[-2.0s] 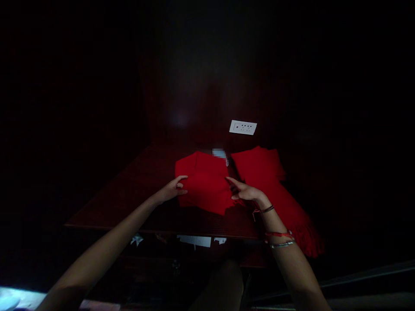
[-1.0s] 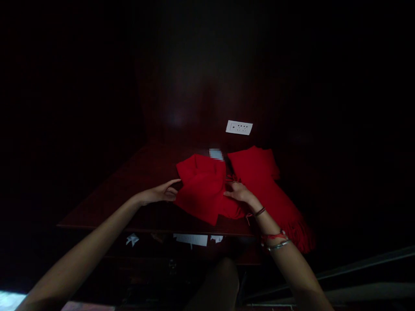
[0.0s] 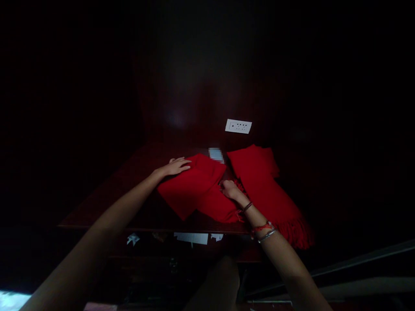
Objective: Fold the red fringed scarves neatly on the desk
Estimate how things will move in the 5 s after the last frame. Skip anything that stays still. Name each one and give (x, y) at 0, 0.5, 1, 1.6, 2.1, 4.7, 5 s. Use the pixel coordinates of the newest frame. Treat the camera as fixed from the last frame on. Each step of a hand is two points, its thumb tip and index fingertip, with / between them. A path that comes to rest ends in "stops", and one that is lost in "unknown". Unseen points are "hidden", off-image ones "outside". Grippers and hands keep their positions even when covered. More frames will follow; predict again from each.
left hand: (188, 167)/(190, 163) (188, 170)/(191, 163) (193, 166)/(195, 165) (198, 166)/(194, 161) (197, 166)/(195, 159) (191, 163)/(195, 156) (195, 170)/(198, 161)
right hand: (220, 189)/(219, 187) (229, 183)/(227, 180) (221, 181)/(220, 184) (217, 186)/(219, 176) (221, 170)/(223, 162) unknown

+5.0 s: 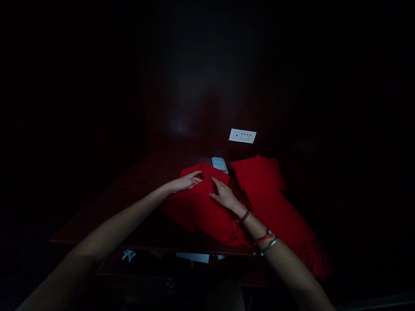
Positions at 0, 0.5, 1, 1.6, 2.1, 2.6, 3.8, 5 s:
red fringed scarf: (202, 203) (197, 203) (198, 195) (193, 183) (193, 182) (173, 186) (185, 191) (201, 189)
left hand: (198, 181)/(202, 171) (190, 186)/(193, 184) (185, 179)/(188, 175) (164, 167)/(167, 163) (171, 163)/(173, 163) (139, 182)/(137, 181) (163, 188)/(164, 181) (171, 181)/(175, 174)
right hand: (210, 195)/(211, 179) (203, 191)/(193, 182) (218, 192)/(208, 188) (223, 192)/(215, 191) (218, 192)/(212, 193) (213, 177)/(202, 170) (277, 179)/(274, 173) (291, 176)/(285, 174)

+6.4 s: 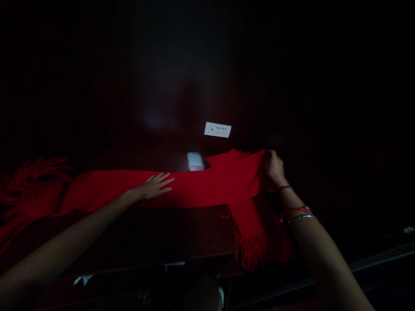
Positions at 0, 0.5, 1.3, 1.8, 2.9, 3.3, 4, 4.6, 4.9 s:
red fringed scarf: (175, 189) (171, 190) (163, 191) (168, 189) (165, 190) (173, 191) (170, 197) (173, 188) (181, 189)
right hand: (265, 164)/(265, 152) (250, 157)/(247, 156) (198, 182)/(198, 174) (208, 174)/(207, 173) (176, 222)/(179, 217) (204, 181)/(209, 177) (208, 176)/(207, 174) (218, 158)/(216, 154) (208, 172)/(209, 162)

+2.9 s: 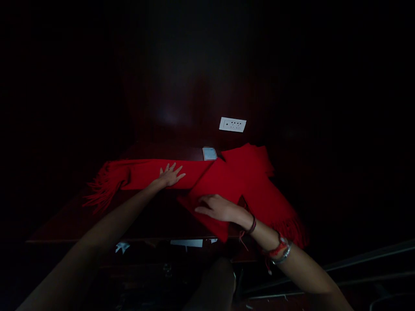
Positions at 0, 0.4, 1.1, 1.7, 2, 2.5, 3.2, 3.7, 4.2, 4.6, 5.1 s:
red fringed scarf: (189, 178) (192, 182) (190, 186) (193, 178) (200, 179) (202, 175) (205, 175) (200, 173) (200, 173) (195, 176) (198, 181)
right hand: (199, 205)/(200, 202) (220, 173)/(224, 170) (224, 169)/(223, 167) (234, 151)/(231, 148) (225, 165)/(224, 156) (213, 220)/(201, 208) (242, 158)/(242, 158) (221, 169)/(221, 160) (207, 187)/(199, 182) (211, 187)/(206, 186) (217, 190)/(214, 191)

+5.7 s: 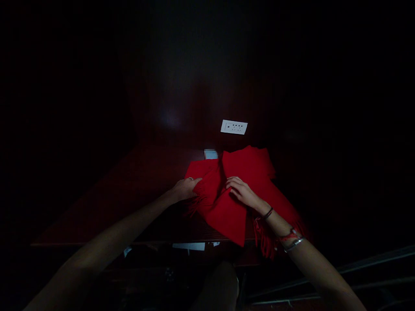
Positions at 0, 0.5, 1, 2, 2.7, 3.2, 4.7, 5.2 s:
red fringed scarf: (215, 192) (218, 193) (218, 192) (215, 187) (219, 191) (216, 188) (228, 193) (226, 191)
left hand: (195, 194)/(201, 178) (211, 192)/(213, 174) (204, 178)/(212, 175) (199, 188)/(197, 174) (212, 190)/(209, 171) (201, 185)/(201, 172) (201, 184)/(198, 185) (188, 190)/(187, 189)
right hand: (230, 190)/(225, 191) (235, 183)/(231, 184) (231, 180)/(228, 182) (226, 172)/(225, 173) (221, 178)/(220, 177) (223, 194)/(221, 191) (265, 185)/(260, 184) (253, 192)/(251, 185)

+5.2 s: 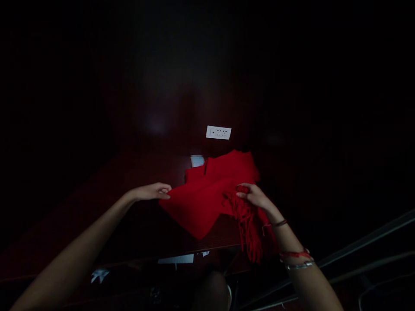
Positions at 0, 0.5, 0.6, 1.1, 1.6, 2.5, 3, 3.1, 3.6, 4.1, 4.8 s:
red fringed scarf: (206, 199) (195, 204) (197, 204) (178, 207) (182, 214) (182, 211) (182, 213) (180, 211) (172, 206) (175, 199) (170, 203)
left hand: (171, 199)/(171, 198) (185, 177)/(183, 175) (195, 178)/(195, 170) (170, 177)/(172, 175) (182, 180)/(182, 176) (181, 175)/(182, 169) (182, 182)/(184, 174) (176, 184)/(178, 177) (180, 170)/(175, 163) (172, 163)/(171, 160) (170, 173)/(170, 166)
right hand: (238, 196)/(236, 189) (219, 209)/(222, 200) (224, 201)/(222, 196) (206, 200)/(208, 191) (217, 198)/(216, 192) (215, 205)/(214, 186) (213, 200)/(216, 182) (212, 188)/(217, 177) (190, 203)/(197, 191) (221, 200)/(217, 202) (206, 189)/(204, 189)

